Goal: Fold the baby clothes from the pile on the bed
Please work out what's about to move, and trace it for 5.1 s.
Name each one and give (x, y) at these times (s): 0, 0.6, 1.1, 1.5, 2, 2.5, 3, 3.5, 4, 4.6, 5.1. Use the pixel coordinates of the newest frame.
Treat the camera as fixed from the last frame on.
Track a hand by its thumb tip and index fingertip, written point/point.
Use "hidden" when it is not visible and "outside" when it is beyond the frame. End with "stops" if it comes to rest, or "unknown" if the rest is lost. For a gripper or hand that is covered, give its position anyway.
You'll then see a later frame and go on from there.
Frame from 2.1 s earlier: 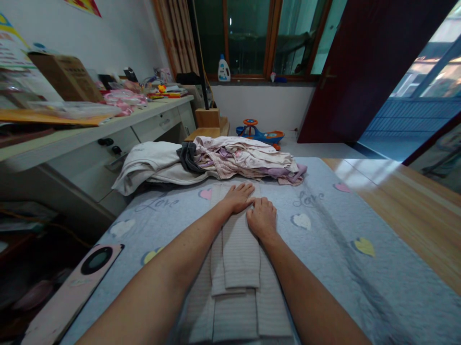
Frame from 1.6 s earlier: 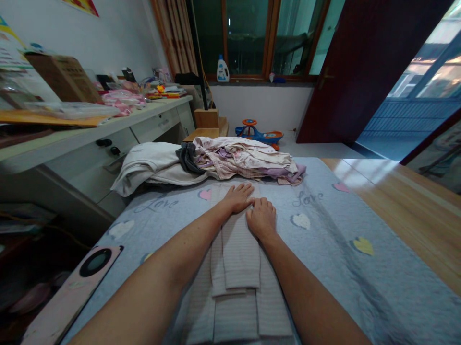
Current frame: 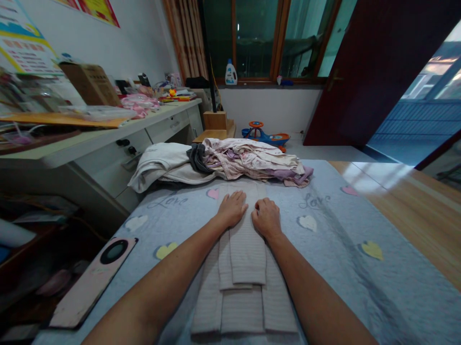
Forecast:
left hand: (246, 203)/(245, 193) (249, 219)/(248, 205) (240, 215)/(242, 203) (240, 215)/(241, 202) (240, 214)/(241, 203) (240, 215)/(240, 203) (240, 215)/(240, 203) (240, 216)/(239, 202) (239, 214)/(240, 203) (242, 201)/(236, 191) (240, 205)/(242, 195)
right hand: (257, 210)/(256, 208) (257, 210)/(256, 208) (248, 214)/(245, 202) (246, 212)/(248, 200) (242, 203)/(243, 194) (246, 198)/(251, 187) (247, 197)/(256, 186) (250, 196)/(252, 187) (245, 212)/(244, 200) stops

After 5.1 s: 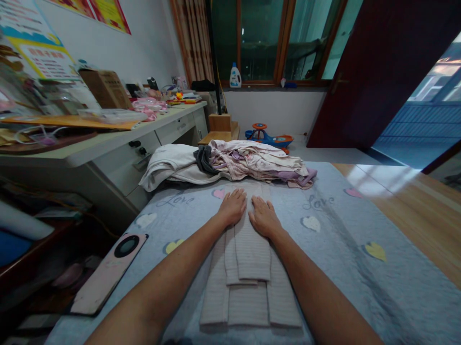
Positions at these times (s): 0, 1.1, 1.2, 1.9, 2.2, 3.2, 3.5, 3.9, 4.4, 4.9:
left hand: (245, 205)/(246, 195) (245, 224)/(250, 213) (246, 229)/(252, 219) unknown
right hand: (250, 213)/(250, 199) (251, 239)/(252, 224) (251, 242)/(251, 226) (253, 263)/(253, 239) (255, 271)/(253, 245) (289, 288)/(274, 271) (303, 294)/(283, 285) (296, 296)/(281, 289) (289, 280)/(271, 264) (276, 279)/(264, 262)

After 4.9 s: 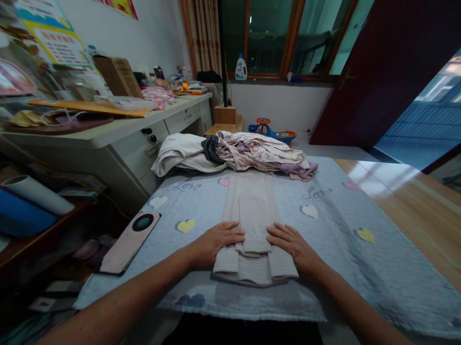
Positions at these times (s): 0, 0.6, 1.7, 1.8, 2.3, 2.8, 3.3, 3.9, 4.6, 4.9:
light beige ribbed baby top: (253, 218) (254, 204) stops
left hand: (235, 258)/(246, 242) (239, 215)/(244, 212) (235, 210)/(234, 200) (234, 209)/(233, 200) (237, 206)/(239, 194) (263, 239)/(266, 215) (263, 240)/(266, 215) (263, 240)/(266, 215) (265, 229)/(267, 212) (267, 219)/(268, 205)
right hand: (276, 254)/(265, 240) (274, 218)/(266, 218) (272, 206)/(270, 204) (271, 206)/(270, 204) (273, 204)/(280, 202) (275, 200)/(276, 202) (275, 201)/(275, 203) (273, 199)/(278, 196) (274, 200)/(276, 195) (273, 200)/(277, 199)

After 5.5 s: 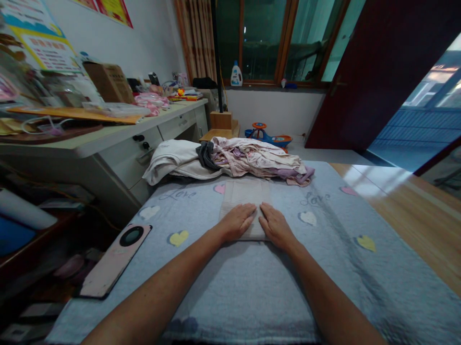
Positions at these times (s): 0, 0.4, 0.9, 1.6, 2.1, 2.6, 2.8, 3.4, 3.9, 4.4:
left hand: (253, 220)/(258, 210) (244, 224)/(246, 209) (244, 224)/(246, 209) (248, 226)/(250, 212) (248, 226)/(250, 212) (247, 227)/(250, 214) (247, 228)/(251, 214) (247, 227)/(249, 214) (240, 222)/(245, 213) (238, 222)/(242, 210)
right hand: (261, 217)/(258, 207) (258, 220)/(254, 208) (255, 224)/(253, 210) (250, 226)/(249, 212) (248, 227)/(249, 212) (249, 227)/(250, 211) (249, 227)/(250, 211) (249, 228)/(249, 212) (247, 222)/(245, 211) (245, 224)/(244, 210)

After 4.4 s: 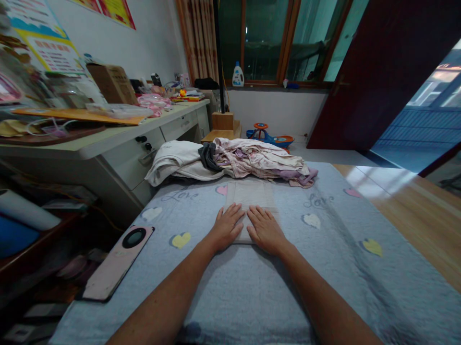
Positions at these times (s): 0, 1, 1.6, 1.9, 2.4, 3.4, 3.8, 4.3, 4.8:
left hand: (240, 225)/(245, 212) (228, 211)/(229, 204) (248, 231)/(247, 214) (247, 231)/(249, 216) (251, 249)/(249, 217) (236, 244)/(252, 222) (234, 235)/(245, 222) (226, 227)/(231, 204) (234, 220)/(239, 212)
right hand: (248, 227)/(246, 212) (244, 231)/(244, 214) (252, 225)/(252, 211) (253, 226)/(255, 209) (253, 226)/(257, 209) (255, 242)/(253, 219) (270, 243)/(256, 221) (271, 226)/(259, 217) (286, 236)/(275, 214)

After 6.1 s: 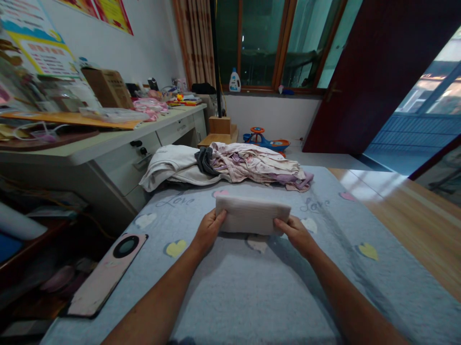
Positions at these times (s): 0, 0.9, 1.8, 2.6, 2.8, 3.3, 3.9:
left hand: (226, 211)/(230, 214) (230, 211)/(225, 201) (228, 210)/(230, 202) (229, 210)/(234, 206) (249, 210)/(253, 204) (258, 213)/(254, 200) (258, 213)/(254, 199)
right hand: (274, 220)/(268, 221) (269, 212)/(271, 207) (270, 211)/(275, 204) (270, 212)/(274, 204) (270, 212)/(274, 204) (270, 212)/(274, 204) (274, 214)/(274, 206)

